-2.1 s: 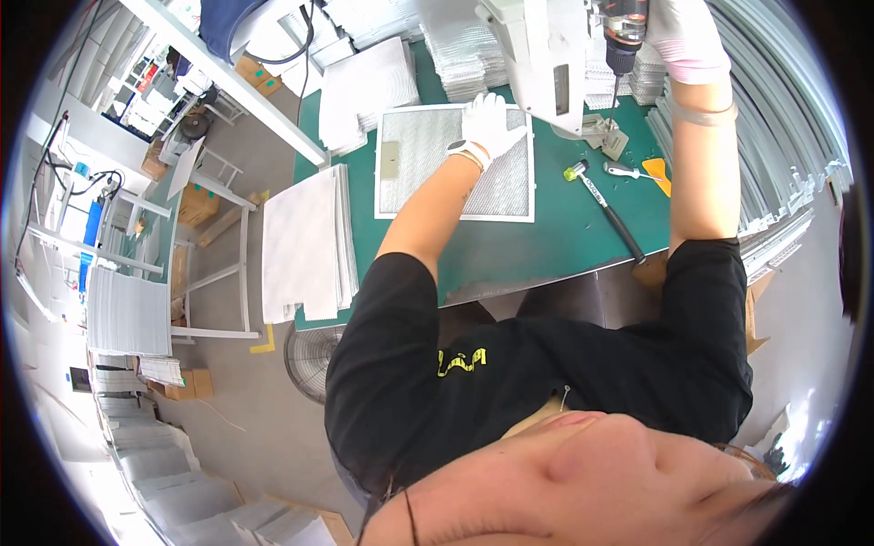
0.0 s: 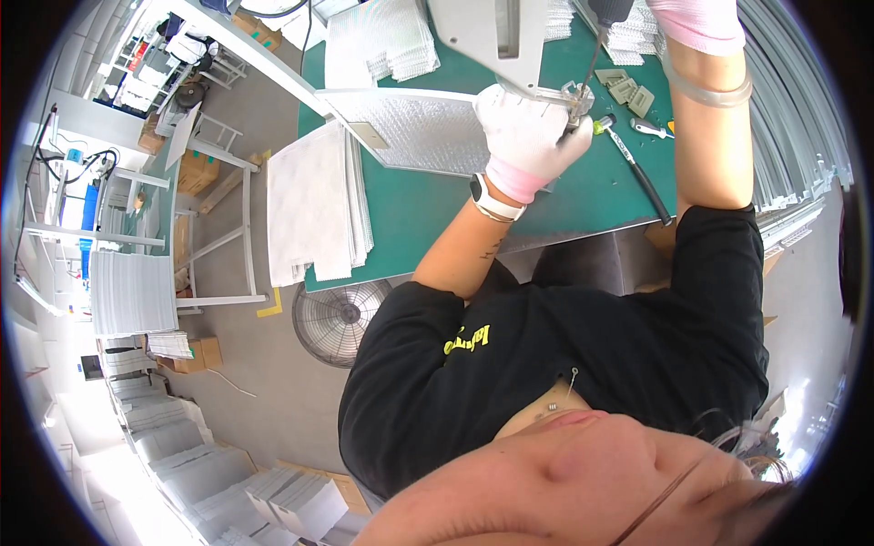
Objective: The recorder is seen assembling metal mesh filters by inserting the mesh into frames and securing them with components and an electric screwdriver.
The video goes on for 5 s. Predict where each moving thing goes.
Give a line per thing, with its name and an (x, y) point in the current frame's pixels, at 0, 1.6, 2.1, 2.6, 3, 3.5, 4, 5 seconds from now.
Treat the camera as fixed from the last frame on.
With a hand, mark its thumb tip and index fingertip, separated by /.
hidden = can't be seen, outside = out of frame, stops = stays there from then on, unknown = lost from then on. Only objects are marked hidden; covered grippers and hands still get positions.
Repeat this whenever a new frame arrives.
framed metal mesh filter: (430, 131) (459, 151) (448, 198) (490, 248) (503, 269) (503, 269) (503, 269) (570, 278)
electric screwdriver with gray screw feeder: (539, 25) (452, 65) (492, 55) (530, 47) (516, 55) (506, 50) (530, 47) (572, 105)
left hand: (578, 121)/(572, 106) (577, 125)/(565, 117) (519, 252)/(507, 250) (486, 254)/(456, 196) (495, 141)/(471, 88) (480, 132)/(455, 83) (464, 116)/(472, 65) (568, 252)/(545, 248)

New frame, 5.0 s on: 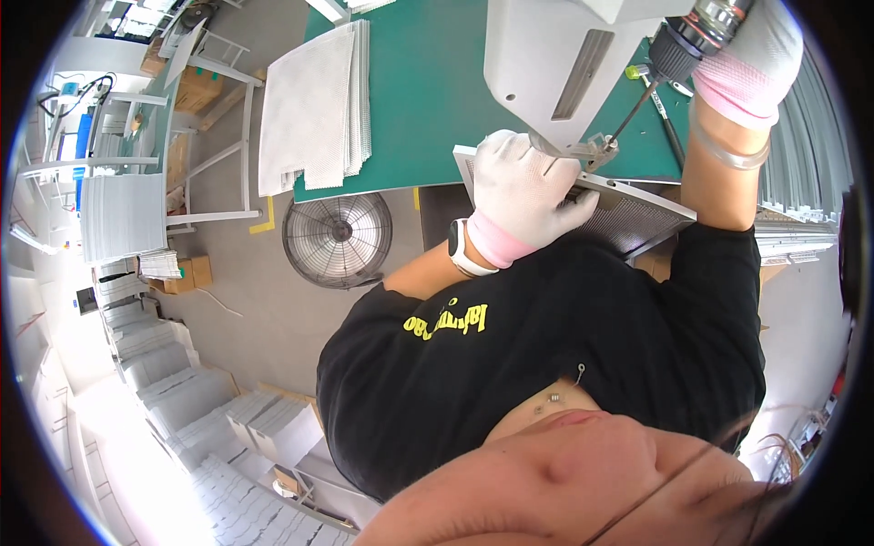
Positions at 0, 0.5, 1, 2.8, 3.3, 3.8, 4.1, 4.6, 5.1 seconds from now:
framed metal mesh filter: (594, 212) (608, 213) (607, 221) (793, 85) hidden hidden hidden hidden hidden
electric screwdriver with gray screw feeder: (608, 48) (608, 63) (596, 65) hidden hidden hidden hidden hidden hidden
notched metal mesh sheet: (306, 109) (306, 109) (306, 109) (306, 109) (309, 105) (266, 59) (508, 108) (519, 89) (519, 89)
left hand: (587, 190)/(563, 180) (590, 197)/(594, 162) (596, 212)/(605, 176) (402, 95)/(388, 71) (342, 156)/(297, 156) (258, 153)/(251, 137) (551, 196)/(544, 149) outside outside

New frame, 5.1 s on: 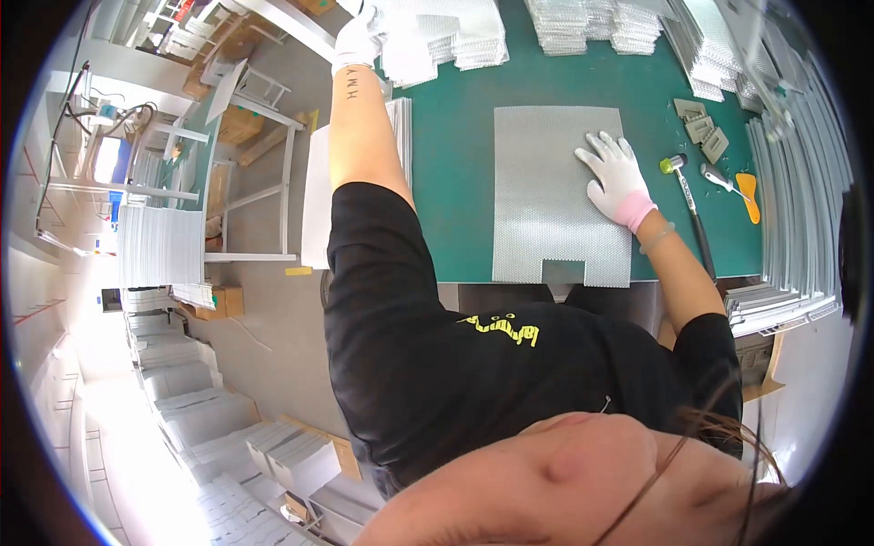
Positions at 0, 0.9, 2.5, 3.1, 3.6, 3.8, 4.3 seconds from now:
left hand: (375, 14)/(374, 11) (396, 35)/(406, 31) (520, 248)/(504, 217) (520, 253)/(517, 223) (516, 236)/(508, 203) (512, 244)/(506, 213) (522, 252)/(521, 221)
right hand: (596, 183)/(582, 150) (607, 180)/(594, 151) (620, 255)/(634, 228) (667, 252)/(677, 224) (648, 10)/(671, 6) (652, 5)/outside outside

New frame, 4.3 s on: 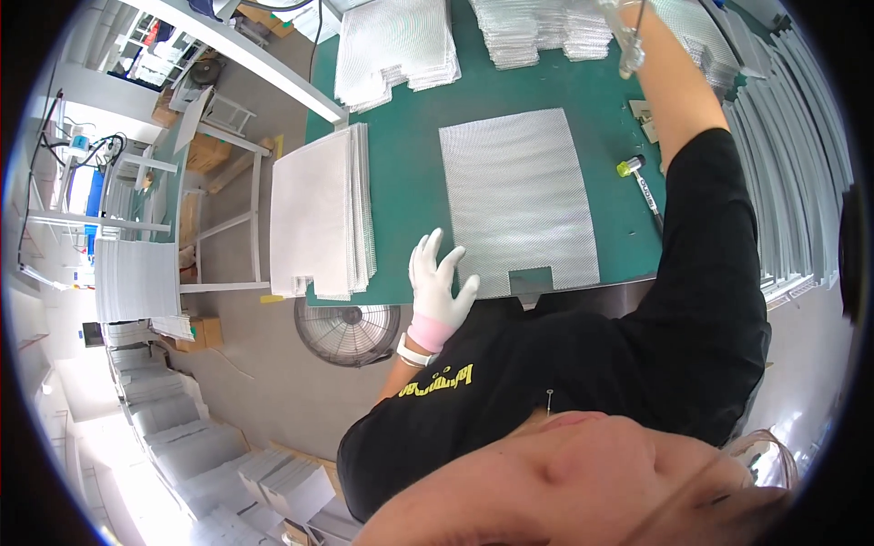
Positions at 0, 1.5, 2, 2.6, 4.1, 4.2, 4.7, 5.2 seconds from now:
bundle of metal mesh sheets: (395, 48) hidden hidden (375, 93) (373, 99) (387, 86) (377, 100) (350, 125)
left hand: (471, 279)/(460, 250) (480, 280)/(447, 263) (480, 281)/(445, 260) (479, 278)/(462, 241) (348, 141)/(335, 132) (348, 115)/(326, 105) (329, 125)/(313, 115) (291, 167)/(261, 149)
right hand: outside (559, 234)/(568, 194) (560, 236)/(569, 197) (417, 76)/(416, 63) (429, 66)/(440, 47) (451, 61)/(455, 46) (438, 81)/(442, 47) (432, 91)/(443, 34)

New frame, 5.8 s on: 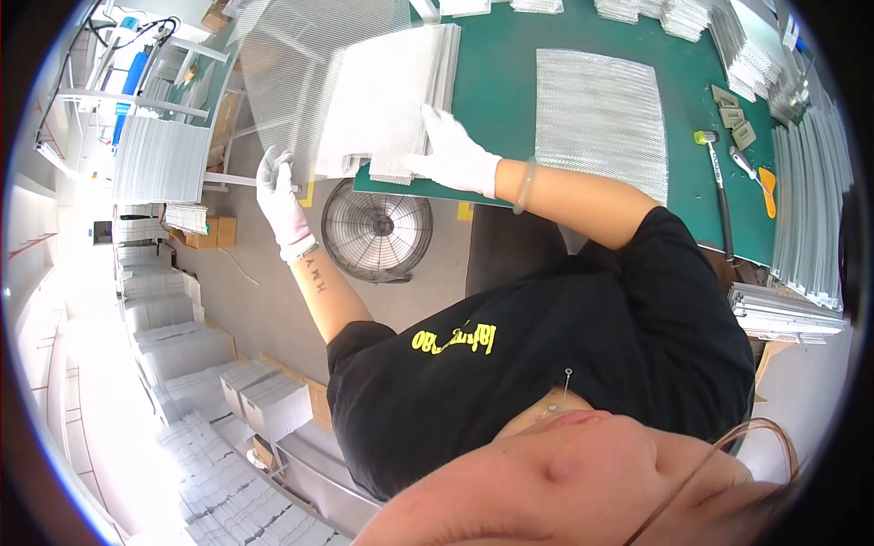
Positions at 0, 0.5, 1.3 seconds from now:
notched metal mesh sheet: (314, 68) (413, 86) (598, 139)
left hand: (281, 163)/(271, 147) (353, 181)/(326, 156) (548, 193)/(522, 155)
right hand: (417, 154)/(425, 99) (548, 157)/(559, 97) (646, 202)/(676, 169)

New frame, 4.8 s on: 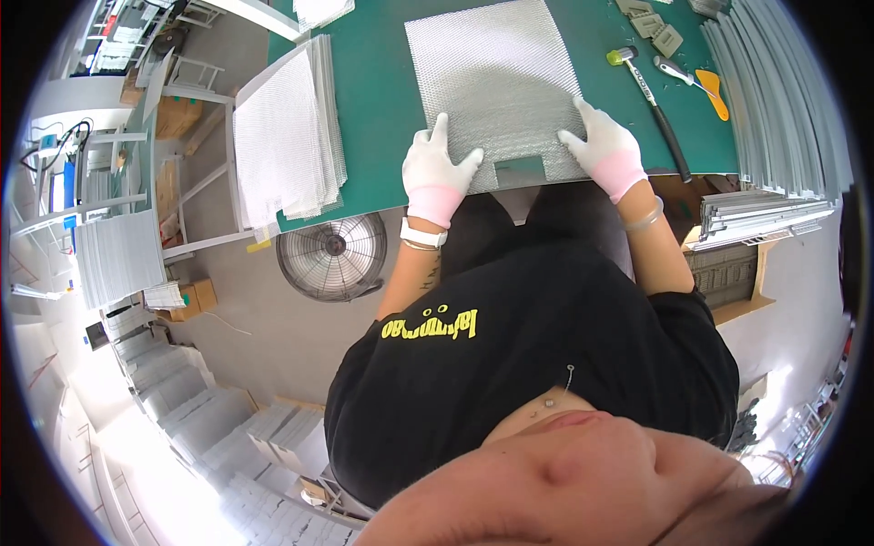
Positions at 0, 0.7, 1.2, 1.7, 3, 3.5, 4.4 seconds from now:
notched metal mesh sheet: (497, 96) (511, 113) (511, 115) (511, 114) (511, 114) (518, 133) (511, 76)
gray plastic latch: hidden hidden (528, 235) (536, 207) (547, 194) (564, 203) (521, 140)
left hand: (477, 152)/(440, 112) (517, 239)/(518, 223) (496, 201)/(510, 206) (501, 204)/(509, 203) (532, 212)/(539, 204) (562, 184)/(574, 142) (511, 112)/(533, 84)
right hand: (564, 130)/(577, 97) (695, 34)/(696, 21) (534, 236)/(520, 233) (539, 211)/(530, 215) (535, 204)/(522, 200) (574, 191)/(560, 193) (628, 204)/(626, 190)

